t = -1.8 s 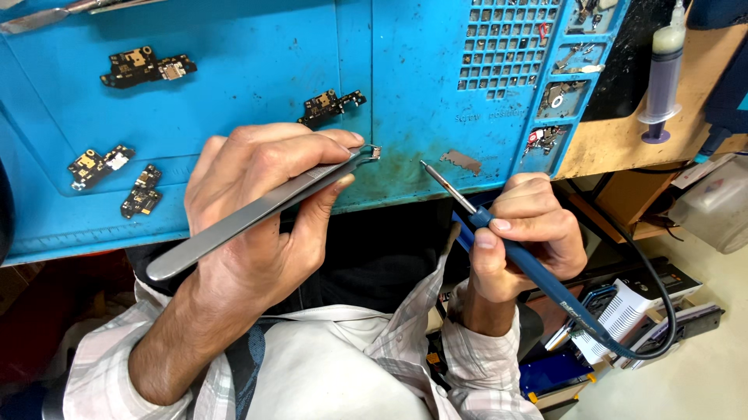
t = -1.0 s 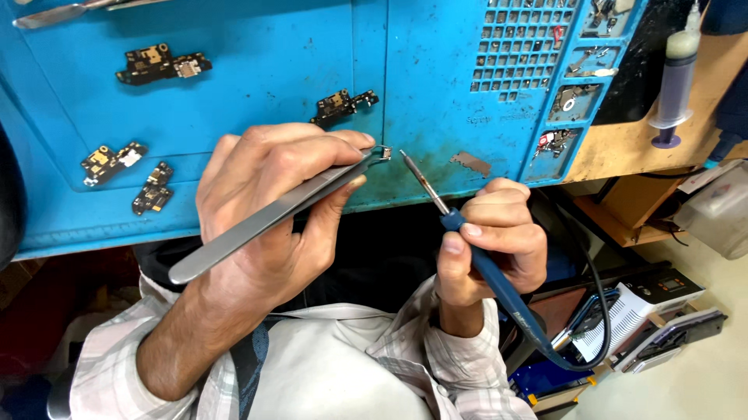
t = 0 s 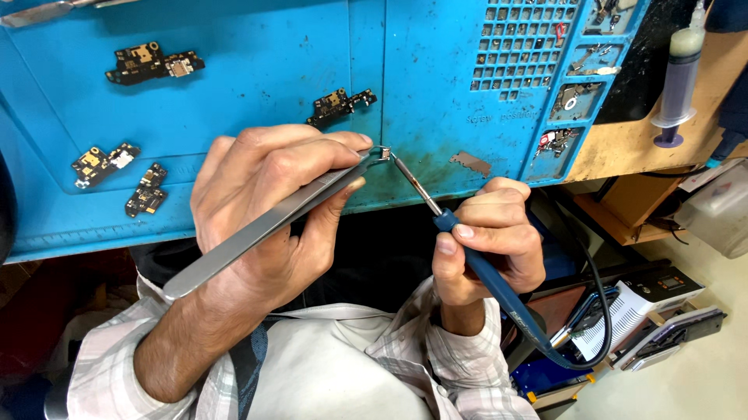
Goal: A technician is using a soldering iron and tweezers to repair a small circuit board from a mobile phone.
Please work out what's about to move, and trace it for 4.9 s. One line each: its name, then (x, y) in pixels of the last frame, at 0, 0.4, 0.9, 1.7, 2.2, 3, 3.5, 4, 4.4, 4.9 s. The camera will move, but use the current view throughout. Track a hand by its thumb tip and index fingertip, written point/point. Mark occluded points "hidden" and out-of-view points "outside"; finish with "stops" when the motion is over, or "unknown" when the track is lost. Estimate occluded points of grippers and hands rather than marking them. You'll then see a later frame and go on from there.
blue-handled soldering iron: (477, 260) (477, 260) (478, 260) (478, 259) (477, 259) (477, 258) (479, 260) (502, 271) stops
right hand: (447, 233)/(465, 235) (446, 233)/(465, 235) (448, 234)/(466, 236) (449, 233)/(467, 236) (448, 235)/(465, 235) (449, 232)/(466, 234) (452, 234)/(471, 236) (479, 244)/(496, 247) (477, 241)/(494, 246) (473, 245)/(491, 247)

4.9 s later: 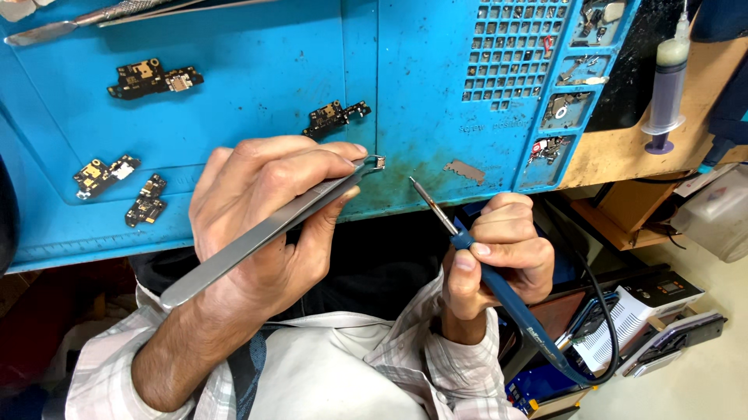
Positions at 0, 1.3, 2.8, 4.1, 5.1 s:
blue-handled soldering iron: (492, 279) (472, 267) (475, 267) (491, 282) (487, 283)
right hand: (466, 252)/(484, 253) (446, 242)/(464, 241) (449, 242)/(470, 244) (465, 256)/(485, 257) (460, 257)/(478, 258)

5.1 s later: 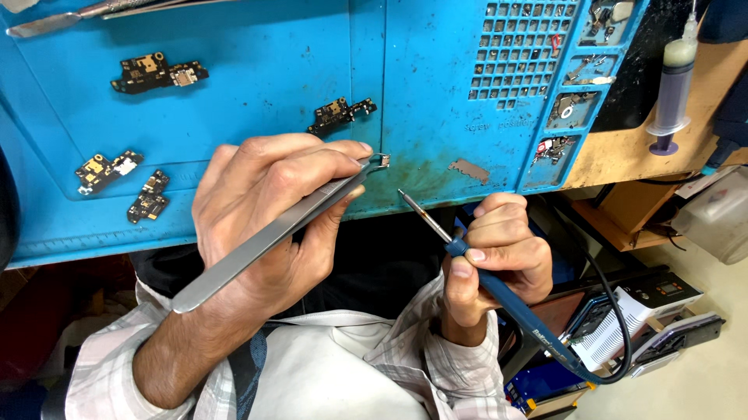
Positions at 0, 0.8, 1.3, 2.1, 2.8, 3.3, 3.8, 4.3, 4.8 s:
blue-handled soldering iron: (491, 283) (502, 262) (504, 257) (504, 255) (503, 256) (504, 256) (504, 256) (500, 256) (478, 262)
right hand: (464, 257)/(481, 259) (483, 230)/(494, 235) (483, 222)/(495, 229) (483, 218)/(494, 229) (483, 222)/(492, 230) (484, 221)/(493, 230) (482, 221)/(490, 229) (480, 224)/(494, 228) (441, 240)/(461, 249)

